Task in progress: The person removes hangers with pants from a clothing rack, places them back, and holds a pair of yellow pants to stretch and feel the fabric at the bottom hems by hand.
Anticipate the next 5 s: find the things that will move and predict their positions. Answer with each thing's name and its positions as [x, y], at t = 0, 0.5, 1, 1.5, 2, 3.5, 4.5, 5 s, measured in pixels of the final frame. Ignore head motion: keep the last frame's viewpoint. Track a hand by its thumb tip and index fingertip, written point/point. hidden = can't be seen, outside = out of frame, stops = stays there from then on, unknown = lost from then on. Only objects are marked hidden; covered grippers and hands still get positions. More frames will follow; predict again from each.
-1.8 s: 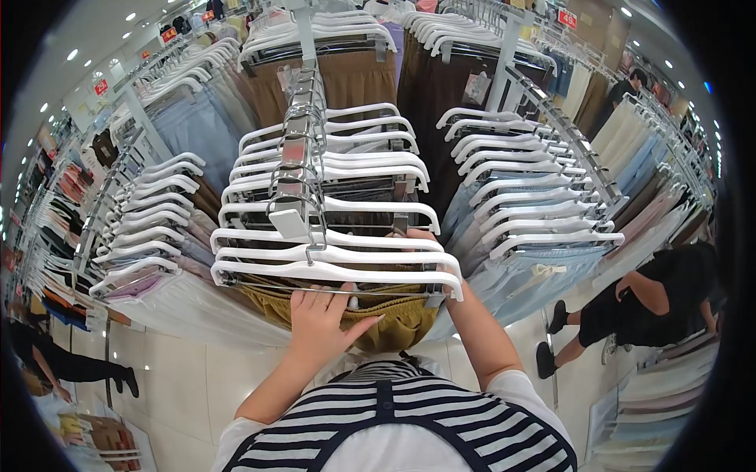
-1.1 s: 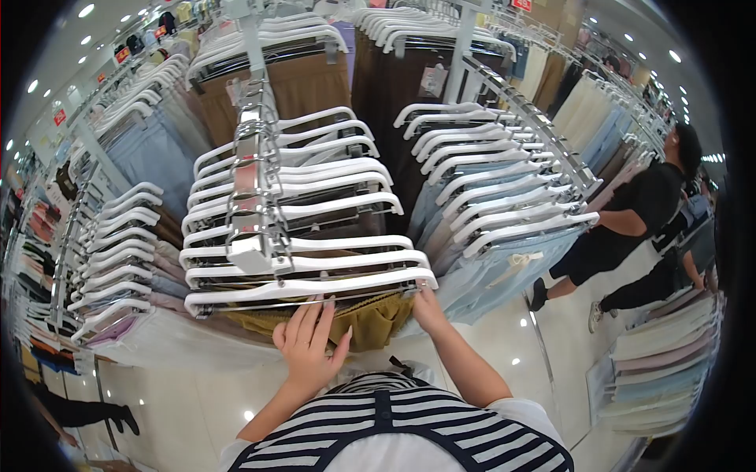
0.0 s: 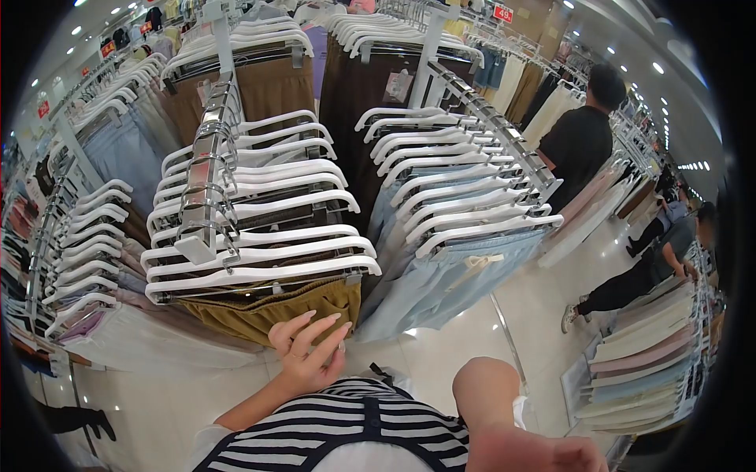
mustard yellow pants on white hanger: [278, 309] [278, 309] [278, 309] [278, 309] [281, 327] [291, 349] [303, 348] [304, 351]
left hand: [334, 348]/[346, 332] [323, 348]/[334, 332] [248, 320]/[240, 296] [204, 323]/[160, 327] [234, 344]/[224, 328] [263, 432]/[260, 424] outside outside

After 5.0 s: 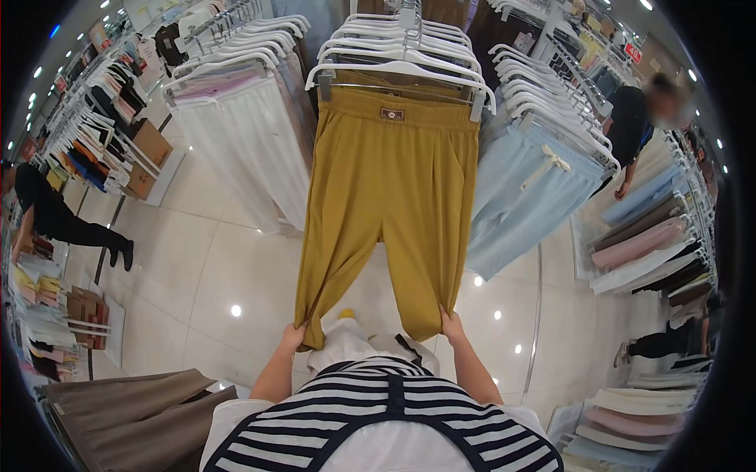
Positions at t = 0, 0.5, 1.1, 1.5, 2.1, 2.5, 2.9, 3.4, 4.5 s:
mustard yellow pants on white hanger: [387, 195] [388, 194] [388, 194] [387, 195] [386, 193] [386, 194] [386, 193] [382, 189] [387, 137]
left hand: [306, 323]/[304, 328] [306, 323]/[303, 330] [306, 326]/[303, 333] [304, 327]/[301, 333] [303, 329]/[301, 334] [305, 333]/[300, 337] [305, 333]/[300, 337] [304, 329]/[300, 331] [302, 148]/[304, 149]
right hand: [441, 308]/[437, 314] [441, 313]/[438, 317] [440, 318]/[439, 321] [443, 324]/[442, 328] [442, 325]/[441, 330] [445, 327]/[444, 333] [447, 332]/[445, 339] [454, 343]/[452, 346] [473, 149]/[478, 147]

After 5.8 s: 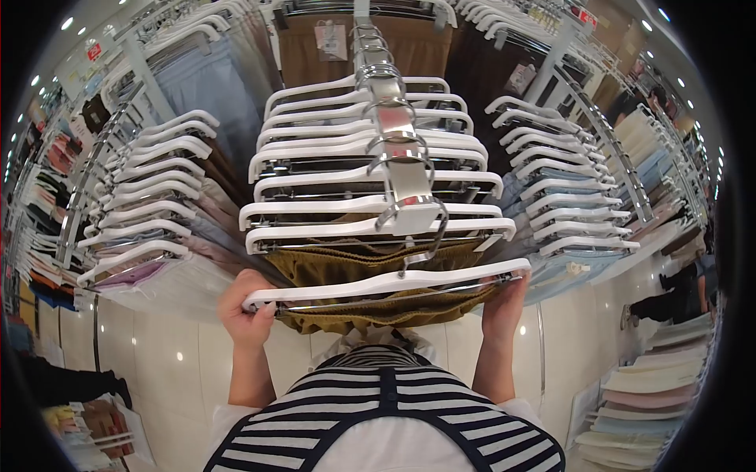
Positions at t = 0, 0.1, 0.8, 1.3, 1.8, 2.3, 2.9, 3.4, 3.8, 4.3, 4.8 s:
mustard yellow pants on white hanger: [380, 304] [384, 302] [379, 289] stops
brown pants on white hanger: [372, 212] [372, 212] [372, 212] [384, 210] [384, 215] [379, 190] [374, 197] stops
left hand: [276, 304]/[270, 293] [273, 303]/[272, 289] [241, 210]/[256, 210] [258, 205]/[282, 211] [264, 219]/[299, 205] [275, 185]/[295, 184] [252, 130]/[259, 129] [347, 103]/[345, 97] [347, 89]/[337, 93] [340, 76]/[346, 71] [366, 23]/[344, 45]
right hand: [528, 277]/[509, 265] [524, 277]/[502, 264] [539, 230]/[511, 218] [523, 215]/[507, 212] [508, 220]/[510, 215] [495, 191]/[483, 186] [513, 202]/[502, 195] [532, 266]/[521, 248] [535, 280]/[527, 264] [540, 284]/[528, 275] [539, 282]/[526, 275]

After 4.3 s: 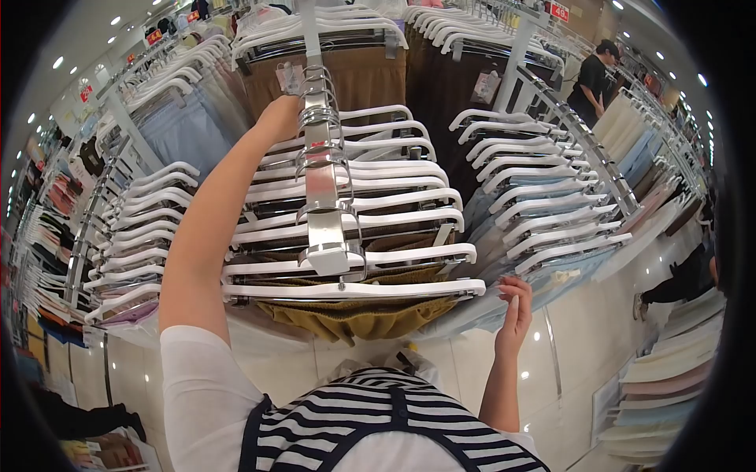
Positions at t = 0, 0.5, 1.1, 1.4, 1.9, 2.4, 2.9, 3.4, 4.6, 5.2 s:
left hand: [298, 118]/[305, 112] [311, 64]/[297, 88] [307, 65]/[299, 91] [309, 124]/[302, 132] [299, 133]/[287, 134] [302, 151]/[300, 151] [308, 144]/[309, 145] [302, 147]/[301, 132] [306, 182]/[301, 169] [304, 171]/[299, 166]

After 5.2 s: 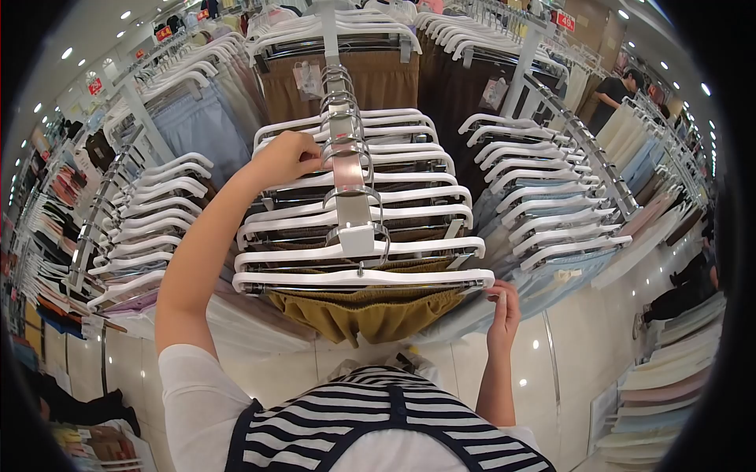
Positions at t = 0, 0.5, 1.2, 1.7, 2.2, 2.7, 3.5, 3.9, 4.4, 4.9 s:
mustard yellow pants on white hanger: [361, 309] [361, 309] [361, 309] [361, 309] [365, 310] [359, 314] [375, 343] [384, 358] [378, 375] [371, 396]
dark brown pants on white hanger: [354, 199] [354, 199] [347, 205] [340, 191] [349, 196] stops
left hand: [321, 165]/[317, 160] [329, 187]/[316, 182] [314, 210]/[311, 202] [308, 202]/[305, 196] [261, 247]/[265, 231] [282, 315]/[236, 293] [353, 391]/[346, 380] [384, 444]/[378, 432] outside/[362, 470] outside
right hand: [501, 295]/[489, 293] [496, 292]/[483, 291] [490, 293]/[480, 290] [479, 294]/[473, 286] [459, 302]/[460, 283] [405, 313]/[411, 296] [386, 386]/[384, 371] [420, 422]/[417, 411] [410, 453]/[409, 439] outside

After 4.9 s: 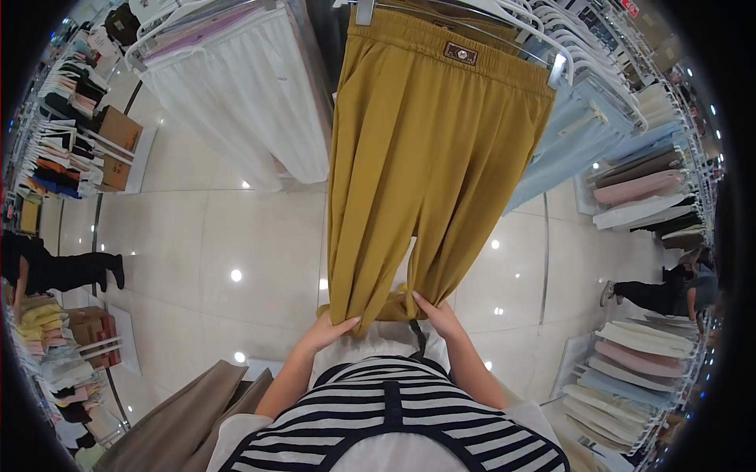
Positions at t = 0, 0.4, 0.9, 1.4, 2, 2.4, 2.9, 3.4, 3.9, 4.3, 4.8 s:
mustard yellow pants on white hanger: [419, 171] [427, 177] [448, 192] [482, 220] [471, 224] [439, 197] [429, 154] [424, 136] [432, 118] [448, 87] [439, 84]
left hand: [358, 319]/[360, 313] [358, 322]/[365, 337] [414, 353]/[420, 359] [445, 328]/[442, 310] [452, 335]/[452, 323] [422, 337]/[422, 322] [390, 266]/[395, 249] [439, 208]/[431, 198] [424, 175]/[403, 156] [408, 59]/[388, 38] [392, 61]/[393, 64]
right hand: [416, 295]/[413, 289] [422, 305]/[415, 324] [450, 325]/[435, 329] [472, 353]/[466, 339] [455, 361]/[454, 360] [433, 348]/[421, 323] [409, 283]/[404, 270] [478, 195]/[471, 182] [494, 132]/[487, 130] [484, 128]/[478, 128] [528, 91]/[537, 78]

